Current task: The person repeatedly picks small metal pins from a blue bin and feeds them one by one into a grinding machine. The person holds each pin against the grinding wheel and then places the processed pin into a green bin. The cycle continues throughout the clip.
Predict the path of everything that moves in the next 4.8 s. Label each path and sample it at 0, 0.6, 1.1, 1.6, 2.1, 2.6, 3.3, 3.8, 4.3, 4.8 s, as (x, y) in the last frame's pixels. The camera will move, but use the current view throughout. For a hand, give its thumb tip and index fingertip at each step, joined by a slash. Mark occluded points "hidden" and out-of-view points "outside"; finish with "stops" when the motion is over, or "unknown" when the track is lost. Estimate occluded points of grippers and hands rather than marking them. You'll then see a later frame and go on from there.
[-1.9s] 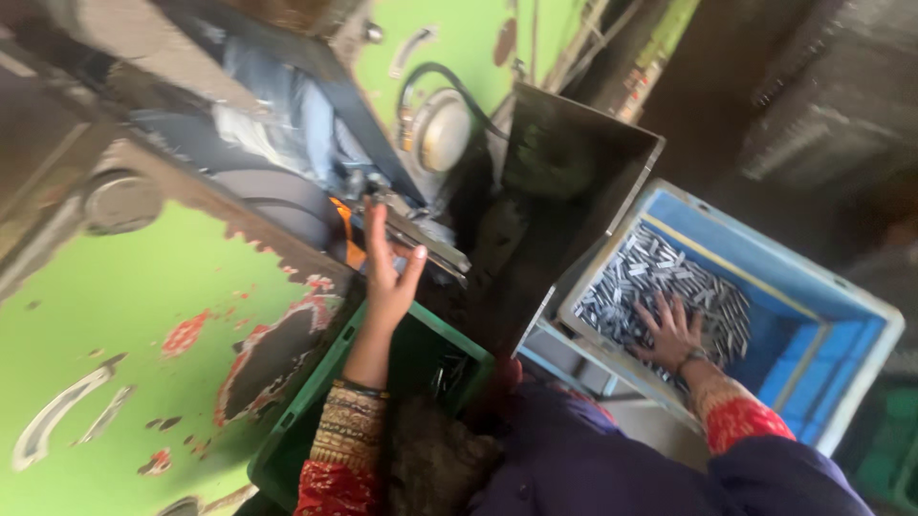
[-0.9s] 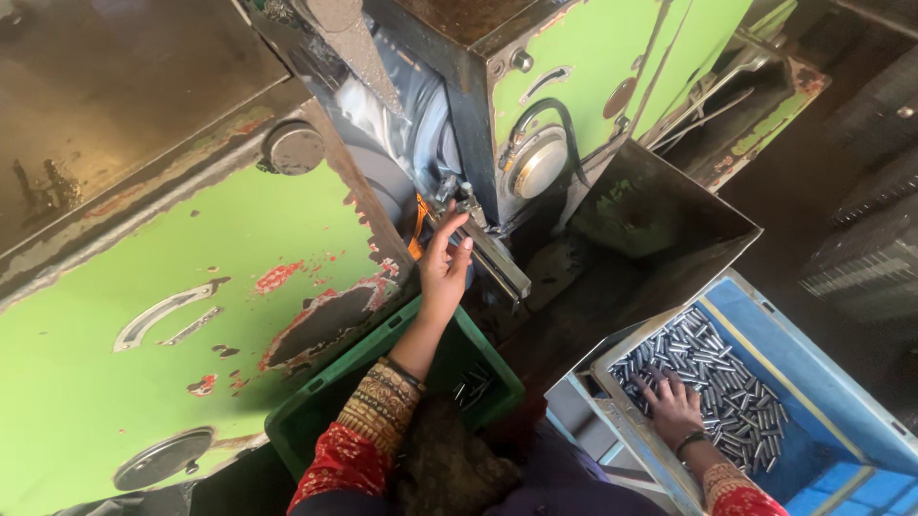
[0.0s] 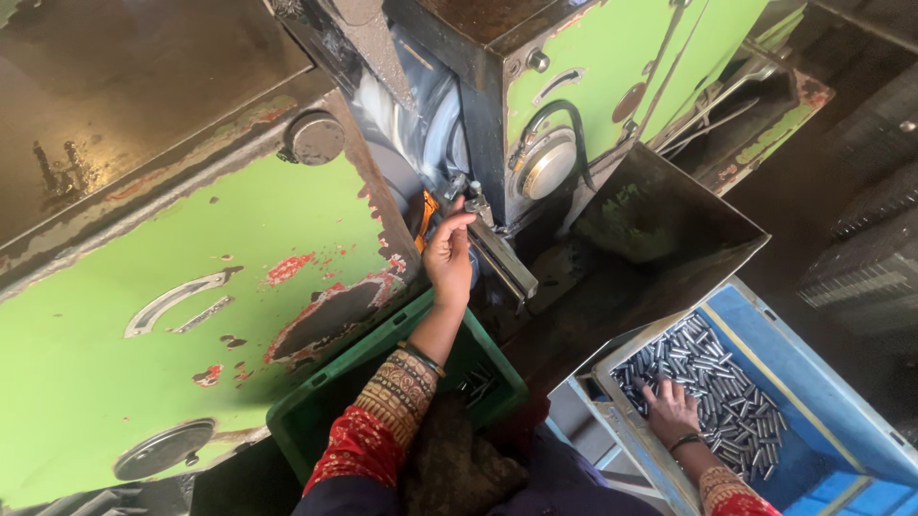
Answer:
handful of small metal pins: hidden hidden (693, 385) (696, 394) (688, 391) (624, 381) (545, 332) (549, 340) (548, 349) (543, 337)
left hand: (464, 225)/(471, 218) (464, 225)/(472, 218) (464, 226)/(471, 218) (463, 227)/(471, 219) (473, 235)/(471, 215) (493, 238)/(470, 207) (525, 297)/(467, 206) (524, 295)/(468, 208) (510, 260)/(471, 205) (527, 302)/(473, 207)
right hand: (649, 398)/(632, 370) (636, 391)/(644, 368) (680, 360)/(681, 359) (720, 371)/(711, 365) (709, 378)/(698, 357) (638, 367)/(622, 347) (548, 301)/(545, 303) (548, 309)/(546, 298) (553, 329)/(541, 314) (547, 304)/(542, 303)

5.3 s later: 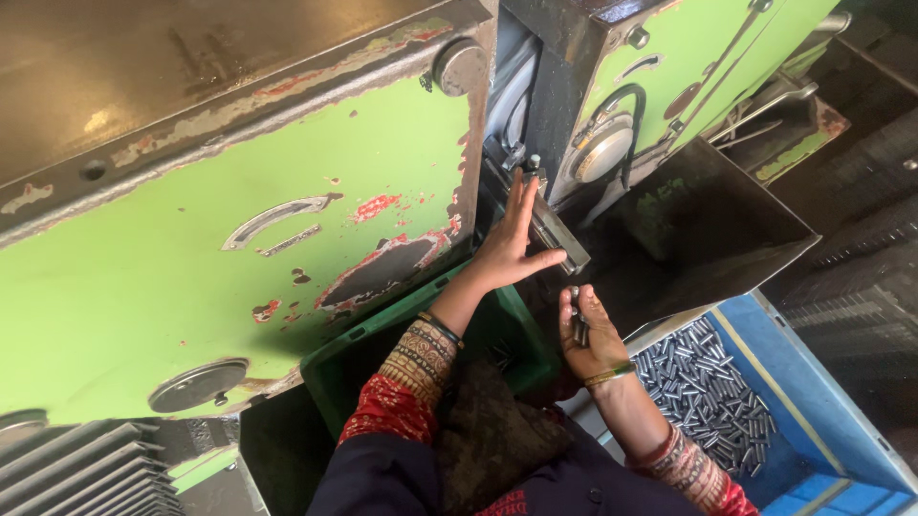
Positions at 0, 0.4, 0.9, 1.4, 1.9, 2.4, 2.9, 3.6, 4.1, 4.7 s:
handful of small metal pins: (578, 320) (581, 315) (574, 317) (576, 316) (579, 334) (571, 317) (575, 318) (567, 314) (579, 307) (559, 321)
left hand: (565, 257)/(531, 174) (565, 267)/(529, 175) (569, 263)/(532, 174) (567, 257)/(533, 176) (563, 244)/(534, 175) (569, 275)/(534, 176) (564, 247)/(533, 176) (569, 261)/(535, 177) (562, 240)/(536, 177) (566, 254)/(534, 177)
right hand: (587, 288)/(580, 288) (585, 285)/(581, 277) (579, 289)/(569, 285) (582, 279)/(580, 278) (584, 300)/(569, 289) (588, 278)/(583, 288) (582, 305)/(573, 287) (586, 307)/(567, 294) (585, 286)/(584, 283) (574, 321)/(556, 292)

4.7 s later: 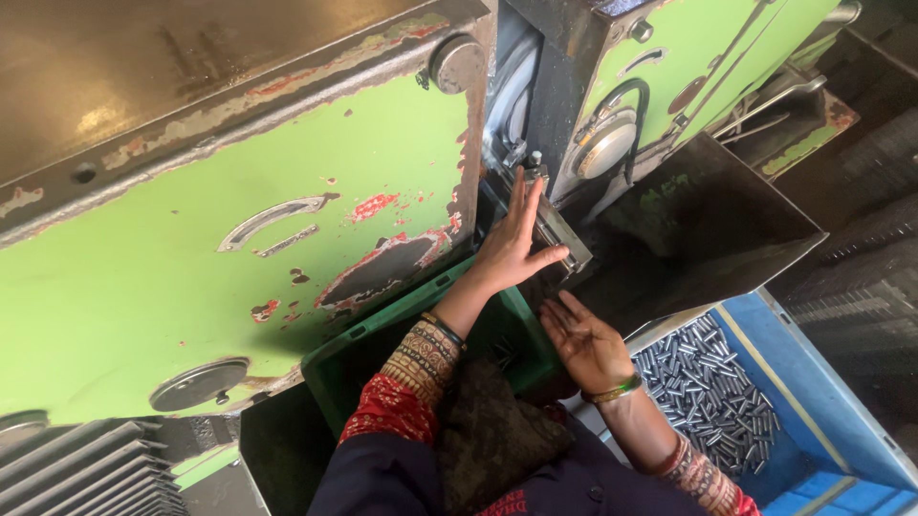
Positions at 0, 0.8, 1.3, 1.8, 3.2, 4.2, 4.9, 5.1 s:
handful of small metal pins: (561, 321) (569, 268) hidden hidden hidden hidden hidden hidden
handful of small metal pins: hidden hidden hidden hidden hidden hidden (728, 389) (703, 392)
left hand: (567, 253)/(535, 175) (569, 251)/(541, 174) (556, 262)/(522, 176) (541, 246)/(514, 172) (526, 215)/(515, 172) (513, 194)/(516, 175) (515, 202)/(516, 179) (523, 206)/(519, 178)
right hand: (575, 321)/(558, 292) (577, 273)/(584, 276) (671, 340)/(683, 329) (679, 386)/(738, 385) (636, 395)/(641, 358) (649, 378)/(660, 362) (742, 361)/(731, 353) (725, 373)/(713, 360)

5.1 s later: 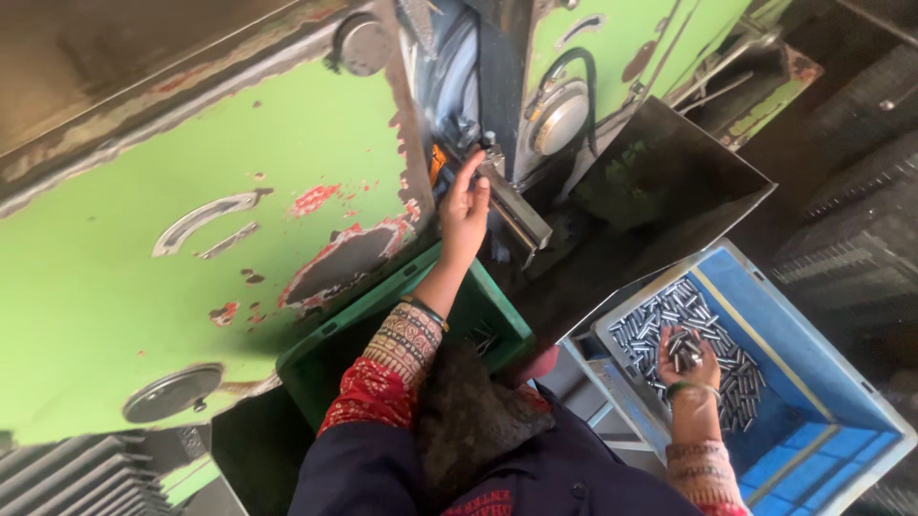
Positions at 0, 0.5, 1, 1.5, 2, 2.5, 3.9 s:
handful of small metal pins: (686, 351) (630, 310) (559, 266) (558, 291) (547, 287) (568, 293) (557, 297)
left hand: (486, 182)/(480, 155) (512, 206)/(479, 152) (533, 253)/(481, 153) (523, 216)/(481, 151) (534, 253)/(482, 153) (534, 244)/(486, 155) (536, 245)/(491, 156)
right hand: (706, 330)/(693, 319) (652, 284)/(637, 278) (587, 239)/(570, 237) (575, 257)/(554, 257) (561, 257)/(559, 246) (573, 274)/(560, 254) (575, 267)/(558, 264)

